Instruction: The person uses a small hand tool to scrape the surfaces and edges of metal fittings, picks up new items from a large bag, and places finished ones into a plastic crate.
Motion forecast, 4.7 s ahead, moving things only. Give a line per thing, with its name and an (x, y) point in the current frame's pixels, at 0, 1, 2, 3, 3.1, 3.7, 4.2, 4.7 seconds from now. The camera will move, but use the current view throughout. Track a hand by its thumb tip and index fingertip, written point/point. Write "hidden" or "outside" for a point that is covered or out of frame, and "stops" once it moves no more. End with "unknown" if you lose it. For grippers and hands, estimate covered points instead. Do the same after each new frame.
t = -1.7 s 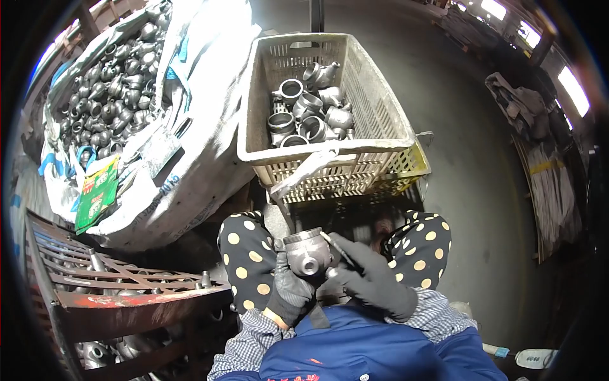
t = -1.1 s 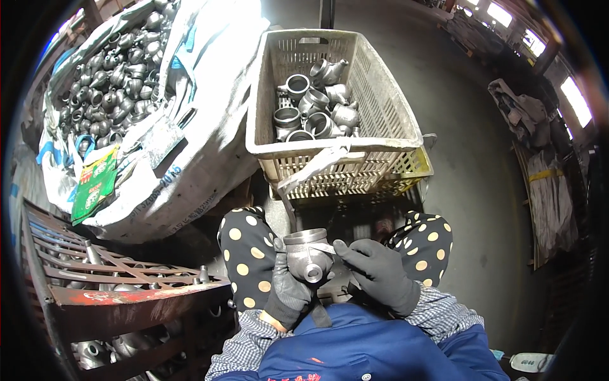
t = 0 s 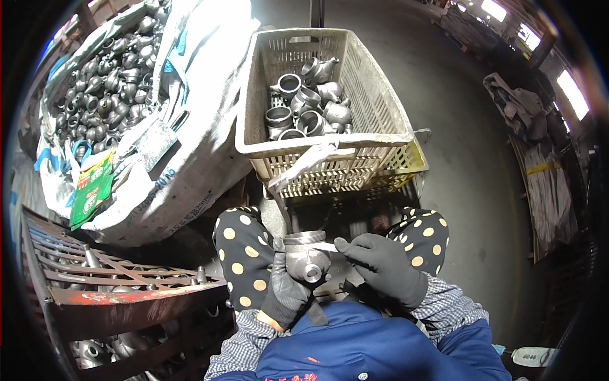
rounded silver metal fitting: (306, 256) (316, 262) (312, 249) (322, 249) (323, 250) (329, 254) (334, 246) (334, 250)
small metal scraper blade: (330, 248) (329, 231) (334, 257) (372, 239) (373, 235) (375, 234) (377, 230) (382, 230)
left hand: (269, 243)/(310, 237) (284, 249)/(317, 244) (289, 243)/(297, 231) (314, 250)/(296, 228) (306, 242)/(302, 237) (304, 238)/(304, 230) (303, 244)/(309, 241) (296, 242)/(303, 243)
right hand: (354, 259)/(337, 244) (326, 257)/(321, 234) (335, 272)/(334, 253) (353, 252)/(347, 244) (356, 251)/(348, 245) (361, 248)/(351, 247) (364, 239)/(352, 245) (368, 239)/(358, 245)

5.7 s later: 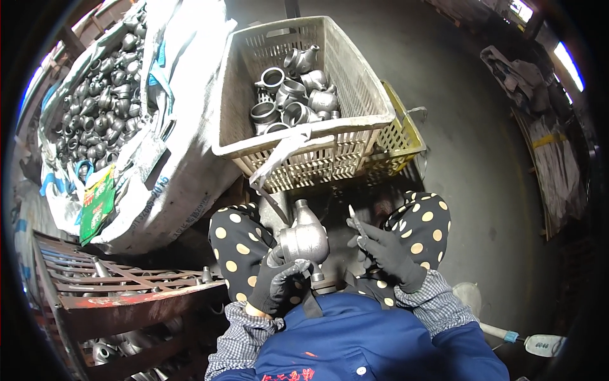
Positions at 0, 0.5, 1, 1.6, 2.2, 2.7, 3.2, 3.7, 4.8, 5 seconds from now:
rounded silver metal fitting: (304, 241) (260, 234) hidden hidden hidden hidden hidden hidden hidden hidden
rounded silver metal fitting: hidden (335, 120) (335, 120) (335, 120) (335, 120) (335, 120) (335, 120) (343, 120) (303, 241) (306, 241)
small metal scraper blade: (357, 221) (349, 212) (334, 231) (329, 237) (325, 243) (321, 243) (320, 242) (319, 240) (363, 220) (365, 212)
left hand: (302, 261)/(302, 250) (248, 262)/(243, 247) unknown
right hand: (360, 240)/(351, 221) (358, 228)/(348, 222) (345, 248)/(334, 240) (338, 250)/(330, 240) (336, 255)/(325, 247) (335, 255)/(324, 247) (334, 253)/(323, 245) (336, 249)/(324, 244) (344, 244)/(338, 228) (349, 235)/(341, 227)

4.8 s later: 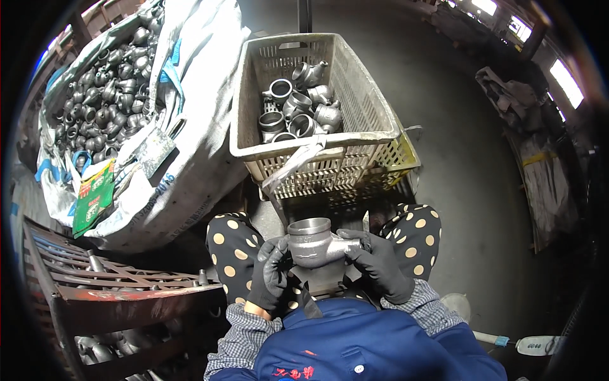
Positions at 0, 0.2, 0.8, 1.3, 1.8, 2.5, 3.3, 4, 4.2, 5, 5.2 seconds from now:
rounded silver metal fitting: (312, 243) (314, 243) (316, 243) (317, 239) (320, 244) (318, 252) (313, 237) (298, 246) (297, 246) (289, 241) (288, 242)
small metal scraper blade: (366, 226) (367, 220) (367, 221) (369, 219) (369, 218) (364, 224) (361, 236) (328, 249) (327, 252) (314, 245) (311, 246)
left hand: (280, 242)/(287, 240) (283, 246)/(286, 241) (292, 250)/(290, 242) (281, 244)/(291, 240) (280, 243)/(290, 251) (278, 236)/(290, 250) (307, 257)/(310, 239) (296, 263)/(297, 246) (297, 262)/(297, 245) (289, 264)/(291, 239) (293, 262)/(290, 240)
right hand: (348, 248)/(342, 233) (352, 240)/(344, 233) (352, 244)/(344, 236) (360, 230)/(344, 229) (357, 229)/(348, 237) (352, 241)/(343, 239) (343, 257)/(331, 244) (355, 263)/(337, 243) (356, 265)/(336, 245) (331, 267)/(322, 247) (328, 269)/(320, 247)

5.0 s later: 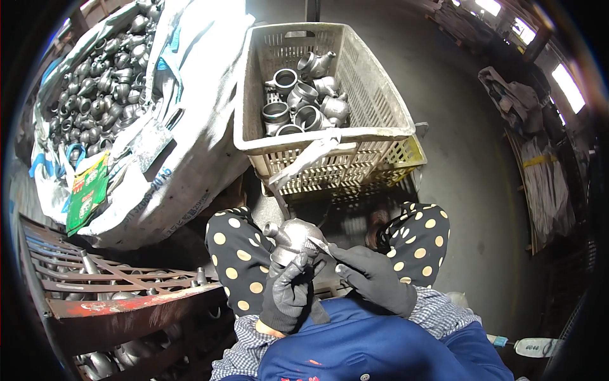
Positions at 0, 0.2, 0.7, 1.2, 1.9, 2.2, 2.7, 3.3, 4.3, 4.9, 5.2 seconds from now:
rounded silver metal fitting: (297, 243) (297, 244) (299, 246) (300, 247) (300, 247) (300, 247) (303, 249) (303, 252) (297, 247) (298, 248) (309, 252)
small metal scraper blade: (324, 247) (320, 248) (321, 251) (329, 258) (327, 253) (326, 253) (334, 256) (341, 246) (327, 258) (328, 262) (336, 245)
left hand: (296, 266)/(297, 239) (300, 264)/(296, 240) (301, 265)/(299, 243) (301, 266)/(304, 249) (301, 269)/(302, 249) (302, 267)/(305, 251) (292, 265)/(303, 250) (292, 261)/(304, 251) (298, 267)/(300, 248) (302, 270)/(303, 251) (306, 270)/(309, 249)
right hand: (340, 270)/(332, 249) (338, 272)/(329, 249) (343, 277)/(326, 253) (346, 263)/(331, 256) (348, 270)/(339, 252) (345, 274)/(336, 255) (364, 265)/(345, 250) (369, 259)/(350, 242) (343, 276)/(333, 256) (342, 276)/(333, 255) (337, 262)/(335, 233)

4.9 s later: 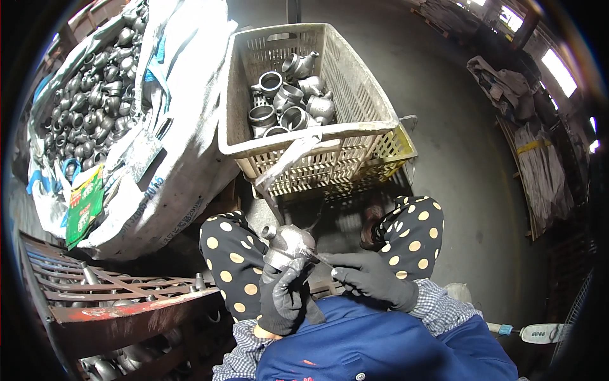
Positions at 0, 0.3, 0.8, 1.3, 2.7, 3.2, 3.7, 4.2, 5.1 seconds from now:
rounded silver metal fitting: (290, 248) (301, 250) (305, 251) (301, 251) (308, 248) (308, 249) (310, 252) stops
small metal scraper blade: (320, 259) (326, 242) (336, 212) (328, 222) (325, 226) (352, 240) (359, 240) (357, 244) (369, 232)
left hand: (295, 268)/(295, 250) (298, 268)/(301, 247) (312, 271)/(309, 256) (304, 267)/(308, 255) (314, 272)/(310, 251) (280, 259)/(289, 242) (273, 252)/(290, 253) (300, 242)/(282, 224) (281, 238)/(287, 235)
right hand: (334, 273)/(325, 252) (328, 259)/(325, 230) (323, 235)/(321, 229) (320, 246)/(317, 232) (324, 245)/(324, 218) (341, 259)/(334, 253) (344, 266)/(329, 255) (344, 271)/(329, 258) (353, 246)/(341, 236)

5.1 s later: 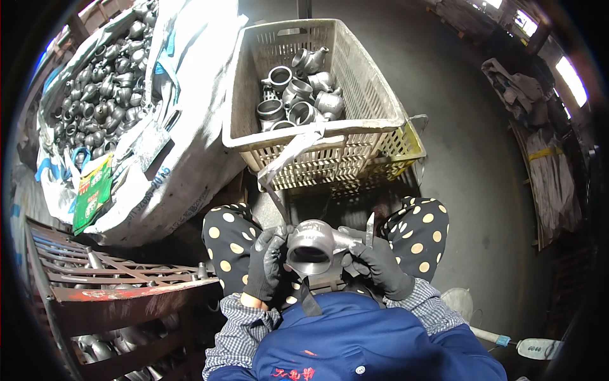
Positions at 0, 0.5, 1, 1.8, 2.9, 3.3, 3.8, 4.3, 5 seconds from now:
small metal scraper blade: (370, 231) (365, 225) (349, 232) (325, 243) (252, 142) (170, 128) (173, 139) (173, 142) (311, 110)
left hand: (281, 232)/(288, 229) (286, 236)/(293, 250) (281, 253)/(279, 239) unknown
right hand: (352, 244)/(342, 233) (359, 227)/(353, 252) (360, 237)/(344, 252) (328, 267)/(319, 252) (285, 159)/(253, 138) (186, 128)/(172, 124) (187, 134)/(182, 136) (184, 134)/(184, 134) (326, 133)/(308, 126)

